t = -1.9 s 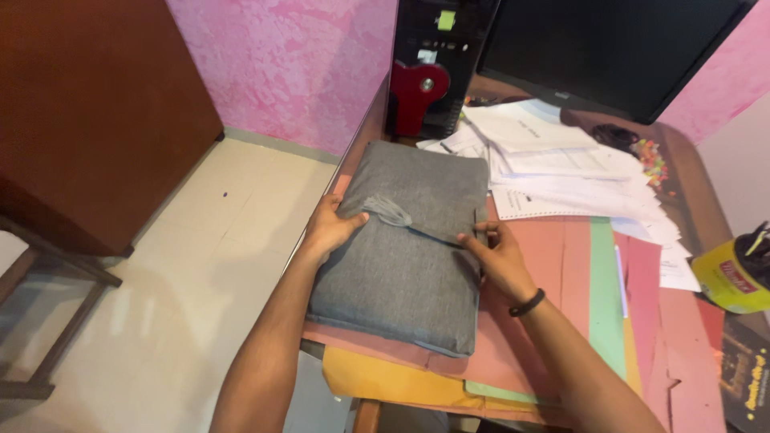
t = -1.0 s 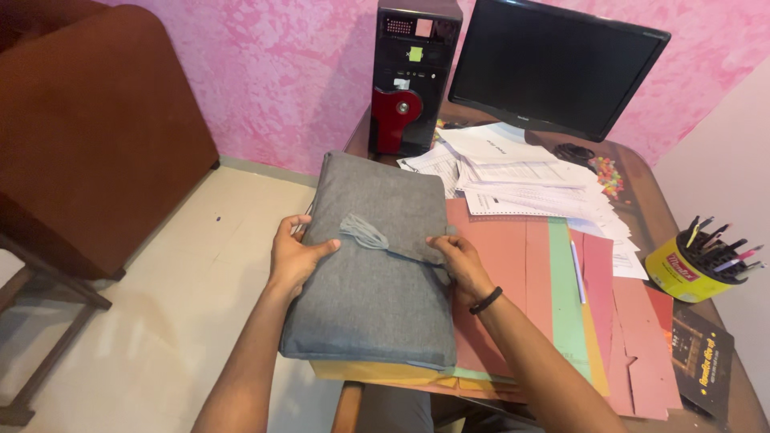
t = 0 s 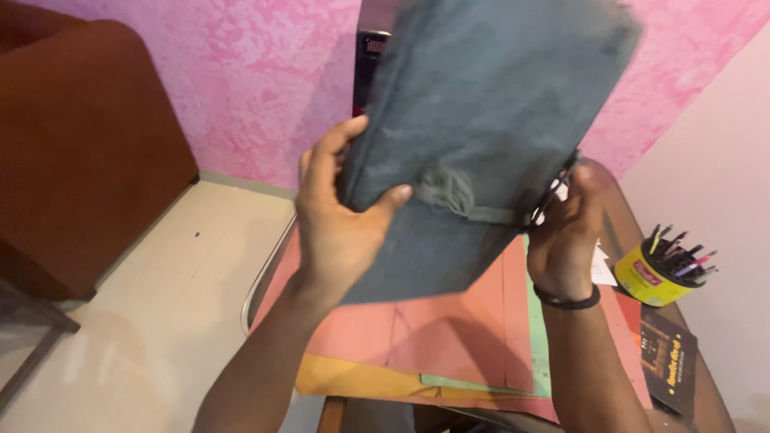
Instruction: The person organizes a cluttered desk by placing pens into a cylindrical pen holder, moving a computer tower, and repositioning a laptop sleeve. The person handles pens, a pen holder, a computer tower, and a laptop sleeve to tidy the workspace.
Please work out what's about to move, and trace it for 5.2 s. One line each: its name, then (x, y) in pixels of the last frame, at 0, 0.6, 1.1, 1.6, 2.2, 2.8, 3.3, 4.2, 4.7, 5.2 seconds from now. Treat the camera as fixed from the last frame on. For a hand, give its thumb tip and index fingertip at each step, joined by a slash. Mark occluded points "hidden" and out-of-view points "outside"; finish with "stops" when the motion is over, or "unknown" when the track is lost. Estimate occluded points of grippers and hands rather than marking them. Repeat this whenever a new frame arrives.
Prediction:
gray laptop sleeve: (475, 144) (552, 244) (469, 287) (453, 301) (448, 301) (447, 298) (453, 301) (525, 240) (678, 189) (684, 170)
left hand: (406, 191)/(358, 121) (435, 221)/(432, 198) (387, 260)/(395, 256) (386, 290)/(390, 285) (392, 336)/(378, 306) (428, 358)/(399, 308) (428, 354)/(404, 320) (504, 304)/(488, 263) (645, 223)/(628, 197) (657, 194)/(640, 177)
right hand: (589, 173)/(554, 158) (702, 222)/(612, 188) (576, 269)/(543, 240) (517, 300)/(518, 258) (514, 345)/(528, 305) (494, 332)/(527, 290) (496, 331)/(518, 287) (574, 301)/(600, 263) (728, 242)/(750, 219) (745, 205)/(751, 190)

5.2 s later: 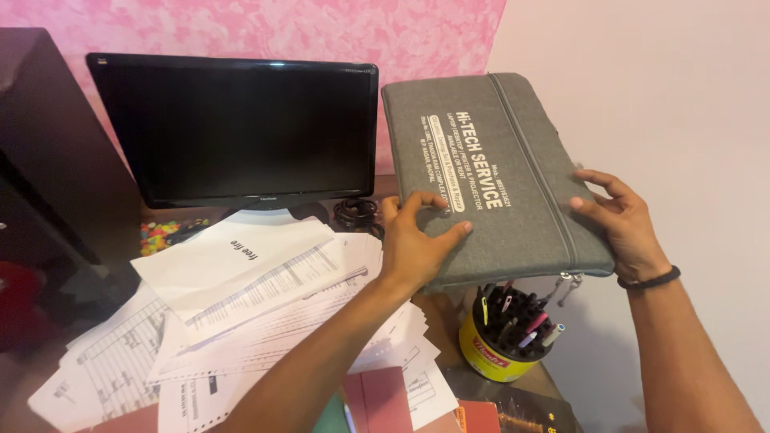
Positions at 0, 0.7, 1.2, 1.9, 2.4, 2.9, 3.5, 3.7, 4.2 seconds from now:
gray laptop sleeve: (491, 178) (463, 212) (447, 225) (449, 220) (443, 226) (439, 221) (431, 215) stops
left hand: (466, 231)/(440, 210) (445, 245)/(423, 226) (435, 253)/(413, 235) (443, 267)/(424, 237) (445, 303)/(416, 247) (434, 292)/(414, 243) (421, 277)/(400, 240) (414, 276)/(397, 242) (413, 278)/(398, 247)
right hand: (574, 204)/(576, 175) (535, 226)/(540, 201) (517, 240)/(517, 225) (531, 245)/(526, 233) (516, 247)/(516, 234) (519, 237)/(519, 247) (495, 243)/(500, 237) stops

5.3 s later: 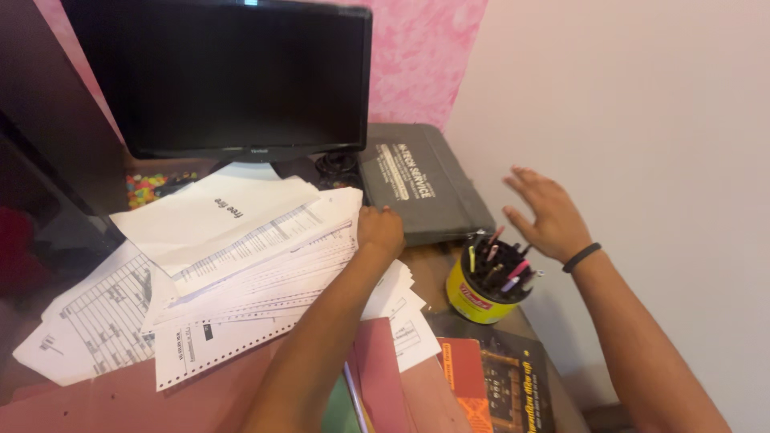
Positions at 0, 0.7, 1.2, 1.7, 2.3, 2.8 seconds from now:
gray laptop sleeve: (421, 183) (413, 200) stops
white and lavender pen: (356, 398) (356, 398) (356, 398) (369, 379) (424, 355) (482, 333)
left hand: (396, 239)/(387, 223) (351, 384)/(345, 346) outside outside outside outside
right hand: (507, 211)/(508, 177) (492, 307)/(545, 241) (473, 311)/(520, 279) (365, 417)/(376, 401) (424, 386)/(435, 375) (494, 355)/(495, 352)

